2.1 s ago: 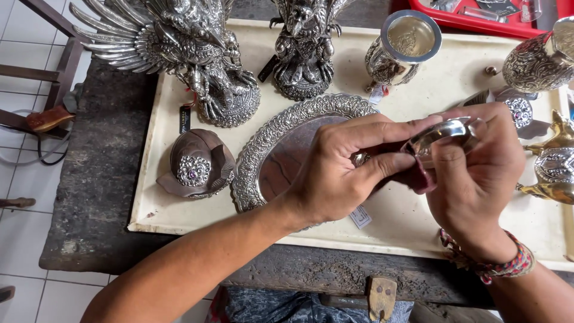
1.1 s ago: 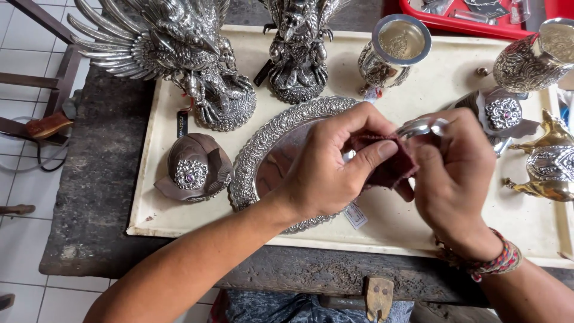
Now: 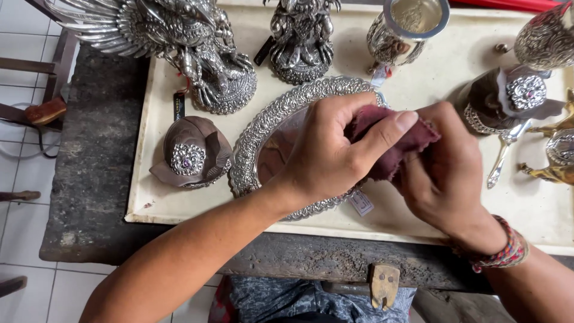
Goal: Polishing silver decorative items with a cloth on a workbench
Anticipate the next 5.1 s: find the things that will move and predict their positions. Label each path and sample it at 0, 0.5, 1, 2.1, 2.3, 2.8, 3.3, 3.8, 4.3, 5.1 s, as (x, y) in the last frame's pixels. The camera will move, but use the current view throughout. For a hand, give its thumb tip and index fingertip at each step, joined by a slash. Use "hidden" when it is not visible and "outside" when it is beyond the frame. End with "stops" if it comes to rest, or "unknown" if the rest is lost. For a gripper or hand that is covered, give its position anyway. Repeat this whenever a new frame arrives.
small silver goblet: hidden hidden (433, 118) (423, 130) (433, 122) (420, 130) (424, 124) (388, 164) (388, 167) (397, 161)
maroon polishing cloth: (393, 142) (383, 137) (387, 148) (390, 140) (386, 140) (394, 138) (389, 139) (390, 137) (403, 122) (407, 117)
left hand: (407, 122)/(365, 145) (411, 124)/(377, 158) (408, 129)/(404, 124) (412, 130)/(382, 151) (412, 131)/(394, 139) (412, 127)/(381, 151) (402, 122)/(379, 138) (398, 106)/(370, 149) (401, 121)/(346, 139) (406, 119)/(372, 135)
right hand: (416, 135)/(418, 138) (408, 144)/(411, 143) (445, 106)/(445, 108) (426, 146)/(413, 129) (442, 125)/(432, 117) (428, 147)/(415, 131) (429, 133)/(428, 122) (393, 126)/(410, 141) (407, 132)/(404, 139) (412, 132)/(416, 144)

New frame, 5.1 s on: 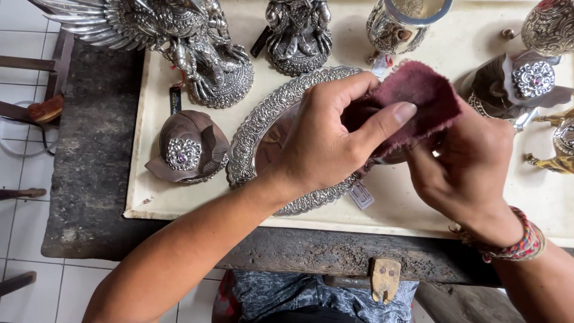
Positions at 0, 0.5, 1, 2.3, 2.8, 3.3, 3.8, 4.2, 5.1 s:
small silver goblet: (399, 154) (406, 149) (464, 112) (383, 161) (405, 141) (432, 120) (401, 147) (379, 167) (397, 145)
maroon polishing cloth: (408, 108) (410, 111) (421, 117) (396, 111) (389, 104) (402, 107) (391, 105) (388, 115) (392, 104)
left hand: (407, 110)/(372, 127) (407, 114)/(376, 125) (416, 126)/(415, 108) (406, 114)/(363, 133) (396, 106)/(382, 127) (401, 116)/(410, 105) (401, 112)/(371, 128) (409, 124)/(361, 144) (404, 117)/(384, 129)
right hand: (414, 124)/(419, 136) (439, 125)/(444, 135) (446, 100)/(461, 126) (392, 120)/(398, 141) (404, 124)/(436, 139) (421, 108)/(446, 107) (411, 128)/(422, 121) (395, 138)/(400, 151) (401, 132)/(412, 141)

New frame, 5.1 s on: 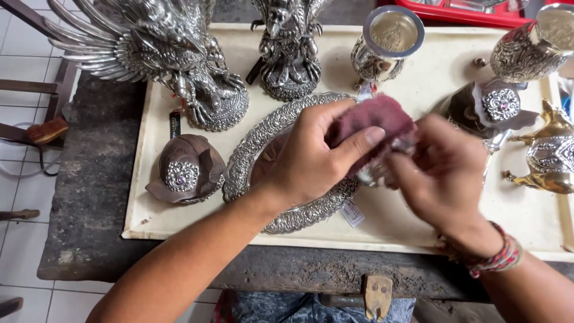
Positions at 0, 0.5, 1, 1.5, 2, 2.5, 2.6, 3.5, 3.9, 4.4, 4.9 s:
small silver goblet: (384, 163) (402, 151) (382, 170) (382, 169) (408, 120) (376, 165) (366, 182) (389, 157) (377, 168) (374, 170) (379, 164)
maroon polishing cloth: (375, 127) (378, 124) (382, 130) (378, 128) (378, 144) (367, 131) (369, 143) (371, 120) stops
left hand: (385, 139)/(369, 149) (384, 137)/(386, 132) (385, 132)/(381, 140) (382, 135)/(373, 146) (378, 152)/(396, 99) (377, 141)/(357, 148) (382, 140)/(347, 154) (381, 133)/(359, 151) (381, 129)/(370, 160) (379, 133)/(344, 163) (380, 134)/(361, 164)
right hand: (387, 151)/(397, 159) (398, 137)/(413, 145) (392, 142)/(410, 154) (392, 138)/(414, 153) (416, 128)/(409, 120) (380, 151)/(377, 157) (374, 153)/(377, 175) (396, 139)/(396, 131) (380, 143)/(387, 156) (378, 141)/(379, 153) (385, 139)/(388, 151)

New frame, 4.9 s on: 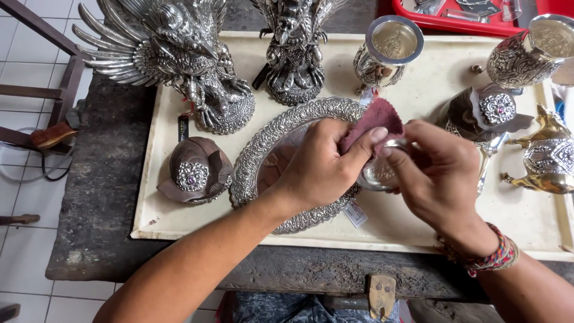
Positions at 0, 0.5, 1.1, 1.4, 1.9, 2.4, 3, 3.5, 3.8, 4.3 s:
small silver goblet: (382, 167) (384, 162) (398, 156) (392, 154) (395, 163) (386, 147) (390, 145) (391, 143) (381, 154) (373, 160)
maroon polishing cloth: (373, 124) (376, 119) (400, 132) (392, 134) (398, 142) (380, 121) (377, 127) (374, 135) (380, 124) (375, 114)
left hand: (383, 138)/(365, 167) (385, 132)/(364, 131) (389, 137)/(379, 143) (383, 136)/(373, 145) (387, 142)/(378, 155) (371, 123)/(362, 139) (372, 126)/(366, 136) (372, 128)/(367, 139) (375, 127)/(372, 129) (372, 123)/(369, 134)
right hand: (387, 143)/(391, 155) (392, 142)/(394, 145) (403, 130)/(409, 123) (398, 129)/(395, 132) (406, 128)/(401, 143) (378, 146)/(380, 124) (376, 152)/(383, 137) (395, 138)/(403, 142) (391, 147)/(388, 137) (394, 154)/(385, 150)

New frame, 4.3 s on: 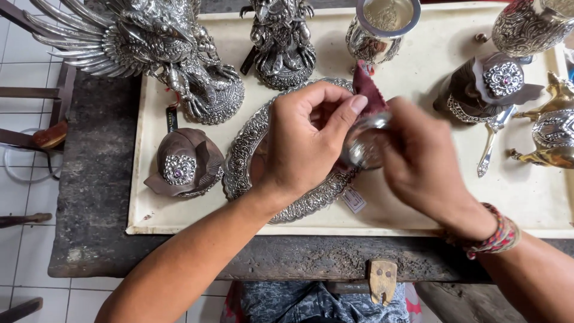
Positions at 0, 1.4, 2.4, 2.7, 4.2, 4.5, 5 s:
small silver goblet: (368, 142) (382, 131) (387, 120) (372, 140) (388, 127) (369, 157) (391, 121)
maroon polishing cloth: (366, 92) (366, 100) (363, 89) (369, 91) (367, 102) (374, 109) (368, 94)
left hand: (362, 101)/(360, 113) (374, 113)/(365, 117) (369, 106)/(354, 121) (374, 108)/(356, 123) (371, 114)/(348, 134) (372, 118)/(347, 138) (369, 107)/(356, 127)
right hand: (390, 134)/(380, 130) (388, 119)/(395, 127) (385, 115)/(388, 119) (381, 135)/(381, 134) (394, 118)/(397, 120) (379, 144)/(376, 141) (393, 112)/(392, 105)

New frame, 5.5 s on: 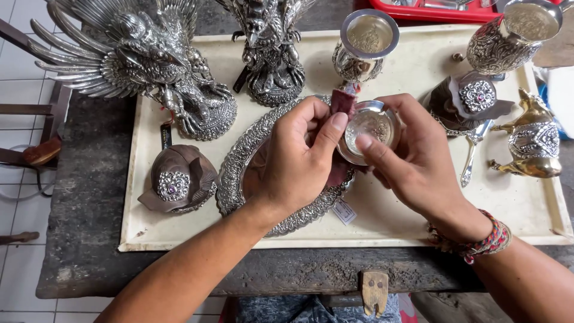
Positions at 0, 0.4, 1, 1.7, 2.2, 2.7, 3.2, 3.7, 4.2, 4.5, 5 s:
small silver goblet: (369, 134) (359, 156) (365, 152) (373, 136) (362, 169) (364, 159) (363, 163) (369, 141) (378, 136) (364, 155) (368, 156)
maroon polishing cloth: (343, 104) (348, 113) (359, 110) (346, 107) (363, 124) (360, 120) (357, 118) (349, 107) (357, 116) (350, 113) (358, 117)
left hand: (344, 117)/(334, 138) (350, 123)/(343, 139) (358, 127)/(343, 143) (350, 125)/(339, 139) (362, 133)/(346, 149) (360, 131)/(339, 148) (358, 128)/(341, 147) (348, 120)/(336, 139) (360, 129)/(342, 146) (349, 123)/(334, 143) (359, 130)/(345, 146)
right hand: (361, 137)/(369, 120) (362, 144)/(361, 134) (372, 142)/(376, 145) (362, 145)/(374, 123) (360, 155)/(355, 147) (367, 148)/(365, 142) (363, 151)/(365, 146) (356, 146)/(365, 131) (381, 130)/(379, 123) (357, 147)/(369, 138) (367, 142)/(372, 139)

